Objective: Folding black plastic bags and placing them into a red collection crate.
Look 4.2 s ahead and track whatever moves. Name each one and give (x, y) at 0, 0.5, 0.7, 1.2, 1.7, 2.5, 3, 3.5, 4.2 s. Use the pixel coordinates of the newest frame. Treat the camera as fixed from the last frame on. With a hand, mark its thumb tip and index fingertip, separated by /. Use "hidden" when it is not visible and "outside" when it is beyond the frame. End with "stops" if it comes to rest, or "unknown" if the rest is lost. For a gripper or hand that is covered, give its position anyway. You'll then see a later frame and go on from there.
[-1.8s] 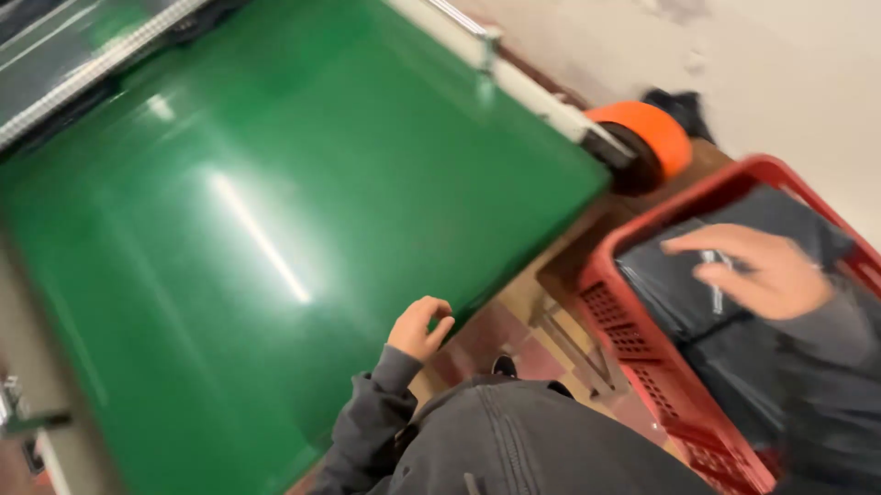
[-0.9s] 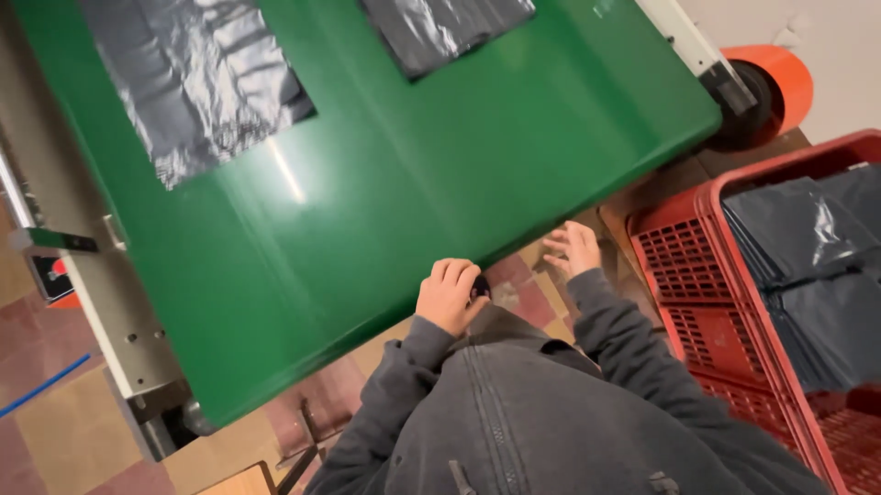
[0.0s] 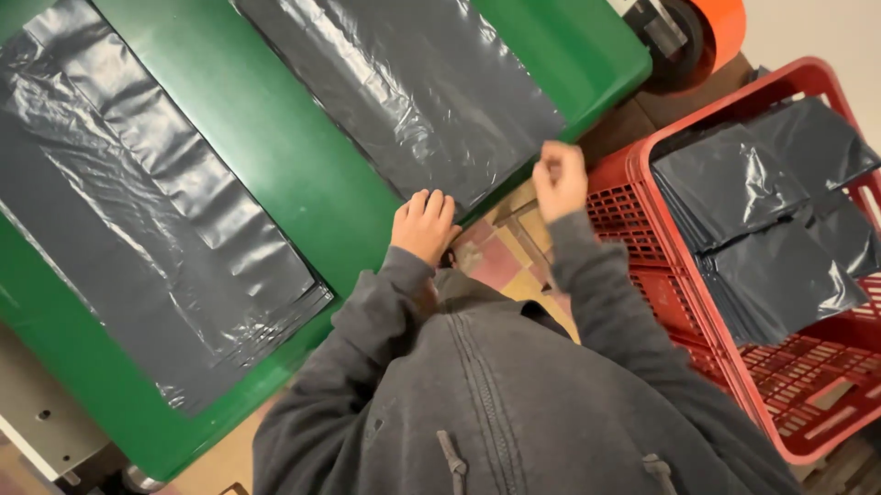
black plastic bag: (406, 83) (403, 87) (403, 81) (408, 88) (386, 92) (379, 64) (410, 122) (413, 109) (415, 122)
left hand: (460, 224)/(448, 196) (462, 230)/(444, 194) (471, 231)/(441, 190) (406, 244)/(414, 227) (294, 92)/(294, 97) (403, 87)/(405, 73) (319, 144)/(325, 146) (413, 127)/(378, 93) (405, 231)/(394, 197)
right hand: (538, 165)/(545, 149) (526, 126)/(555, 114) (536, 119)/(553, 108) (595, 103)/(570, 93) (415, 2)/outside outside (493, 100)/(481, 95) (377, 120)/(374, 70) (407, 207)/(389, 154)

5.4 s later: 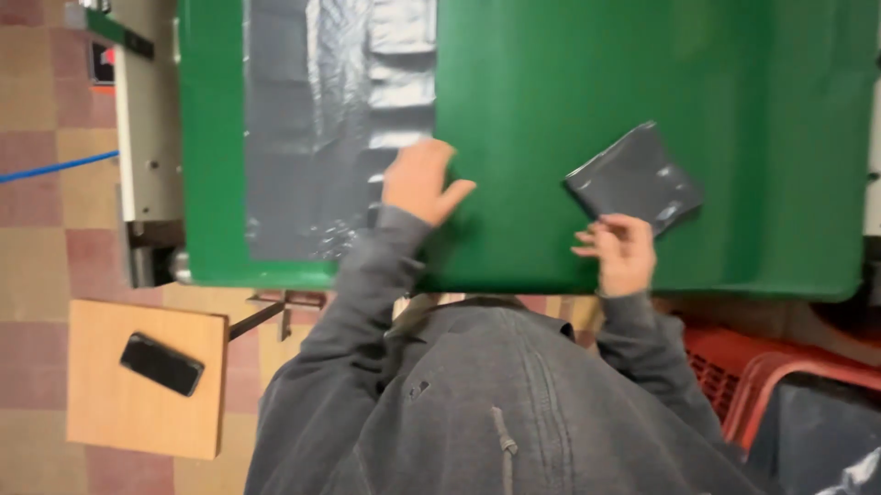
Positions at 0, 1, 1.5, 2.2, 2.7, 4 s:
black plastic bag: (340, 117) (314, 135) (321, 116) (377, 57) (367, 51) (416, 131)
left hand: (472, 186)/(449, 152) (325, 245)/(319, 229) (273, 274)/(276, 263) (284, 23)/(275, 21) (327, 26)/(353, 35) (355, 103)/(379, 130)
right hand: (602, 231)/(611, 218) (385, 258)/(393, 234) (447, 255)/(439, 250) outside outside (428, 197)/(424, 186)

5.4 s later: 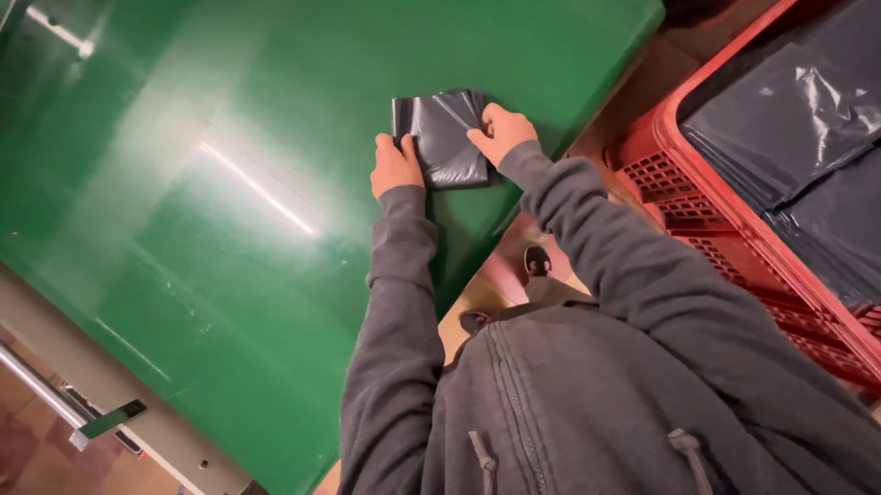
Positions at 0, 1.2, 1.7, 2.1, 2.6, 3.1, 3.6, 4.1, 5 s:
black plastic bag: (465, 121) (878, 139) outside hidden hidden hidden hidden hidden hidden
black plastic bag: (440, 140) outside outside outside outside outside outside outside hidden
black plastic bag: hidden hidden hidden hidden hidden (250, 148) (250, 148) (371, 123) (397, 126)
left hand: (408, 137)/(394, 149) (517, 235)/(512, 194) (519, 221)/(523, 210) (488, 246)/(487, 237) (408, 349)/(406, 341) (419, 367)/(406, 346) (467, 312)/(447, 266) (486, 254)/(461, 216) (448, 276)/(441, 266)
right hand: (472, 136)/(488, 131) outside outside unknown

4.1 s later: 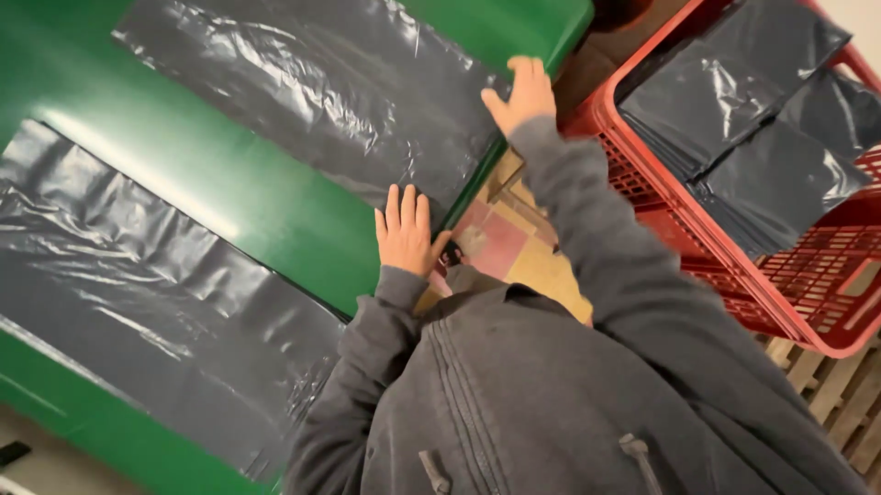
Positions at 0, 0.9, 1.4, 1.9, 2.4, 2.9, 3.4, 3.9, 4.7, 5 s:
black plastic bag: (330, 89) (365, 87) (343, 76) (293, 53) (334, 97) (338, 106) (353, 120) (370, 161) (411, 149) (430, 138)
left hand: (446, 235)/(420, 196) (415, 253)/(408, 241) (366, 175)/(364, 159) (327, 229)/(331, 212) (289, 194)/(292, 203) (316, 195)/(279, 186) (309, 122)/(335, 111) (252, 170)/(295, 162) (416, 219)/(409, 217) (373, 131)/(390, 165)
right hand: (488, 99)/(513, 69) (528, 81)/(507, 59) (444, 106)/(383, 75) (471, 139)/(460, 130) (369, 16)/(367, 4) (370, 47)/(352, 8) (370, 43)/(354, 17) (433, 150)/(424, 155) (410, 219)/(396, 194) (460, 172)/(456, 171)

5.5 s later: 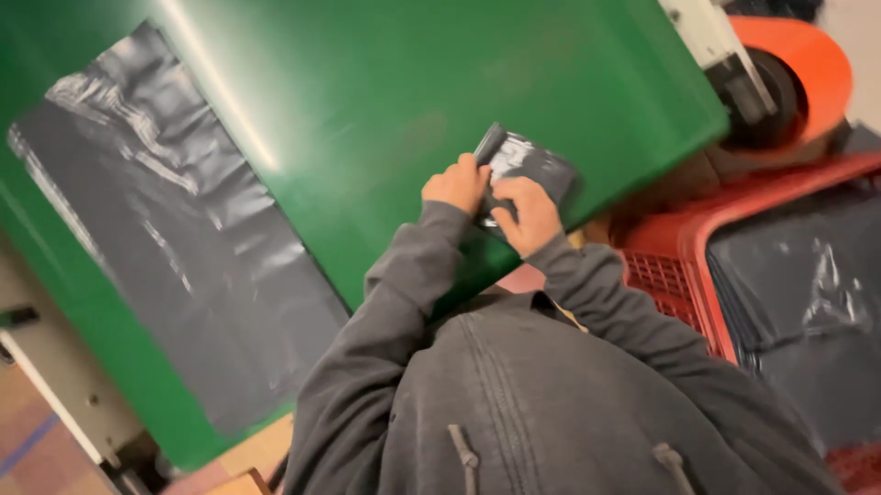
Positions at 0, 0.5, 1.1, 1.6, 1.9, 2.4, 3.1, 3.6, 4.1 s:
black plastic bag: (526, 179) (509, 172) (515, 177) stops
black plastic bag: (179, 227) (218, 271) (240, 294) (215, 284) (227, 267) (250, 206) (255, 226) (258, 254) (271, 267)
left hand: (484, 174)/(465, 177) (315, 301)/(266, 277) (334, 396)/(282, 363) (286, 400)/(251, 382) (243, 441)/(240, 429) (116, 213)/(119, 218) (137, 240)/(201, 213) (179, 311)/(152, 299) (271, 343)/(268, 341)
right hand: (493, 210)/(496, 191) (444, 227)/(451, 164) (353, 373)/(316, 333) (318, 322)/(316, 319) (371, 324)/(367, 322) (232, 107)/(234, 103) (223, 157)/(213, 145) (323, 224)/(301, 229) (279, 330)/(249, 327)

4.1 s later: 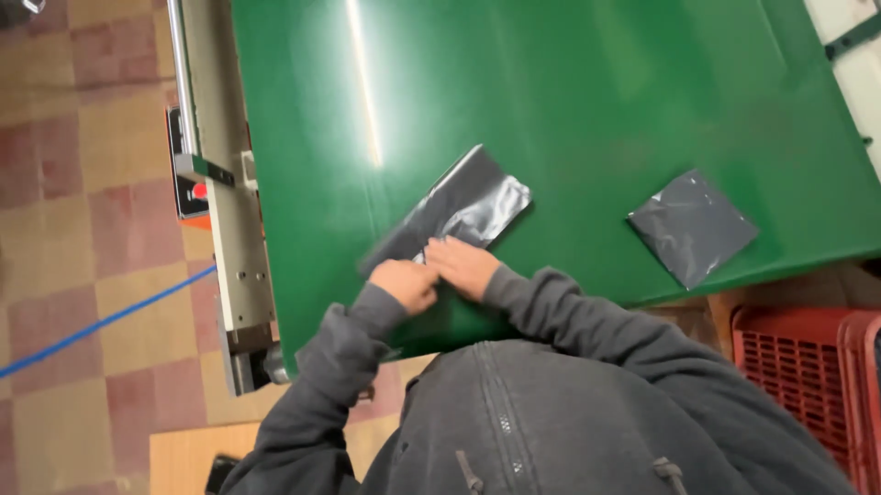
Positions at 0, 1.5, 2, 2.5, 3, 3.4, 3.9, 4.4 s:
black plastic bag: (692, 228) (728, 225) (684, 228) outside outside hidden hidden hidden
black plastic bag: (452, 217) (684, 219) (662, 216) outside outside outside hidden hidden
left hand: (433, 281)/(425, 279) (683, 184)/(658, 185) (672, 194)/(640, 180) outside outside (756, 328)/(766, 307) (596, 334)/(595, 306) (572, 354)/(582, 311)
right hand: (448, 271)/(428, 257) (725, 235)/(731, 233) (707, 239)/(752, 217) outside outside outside (683, 274)/(683, 270) (691, 286)/(680, 286)

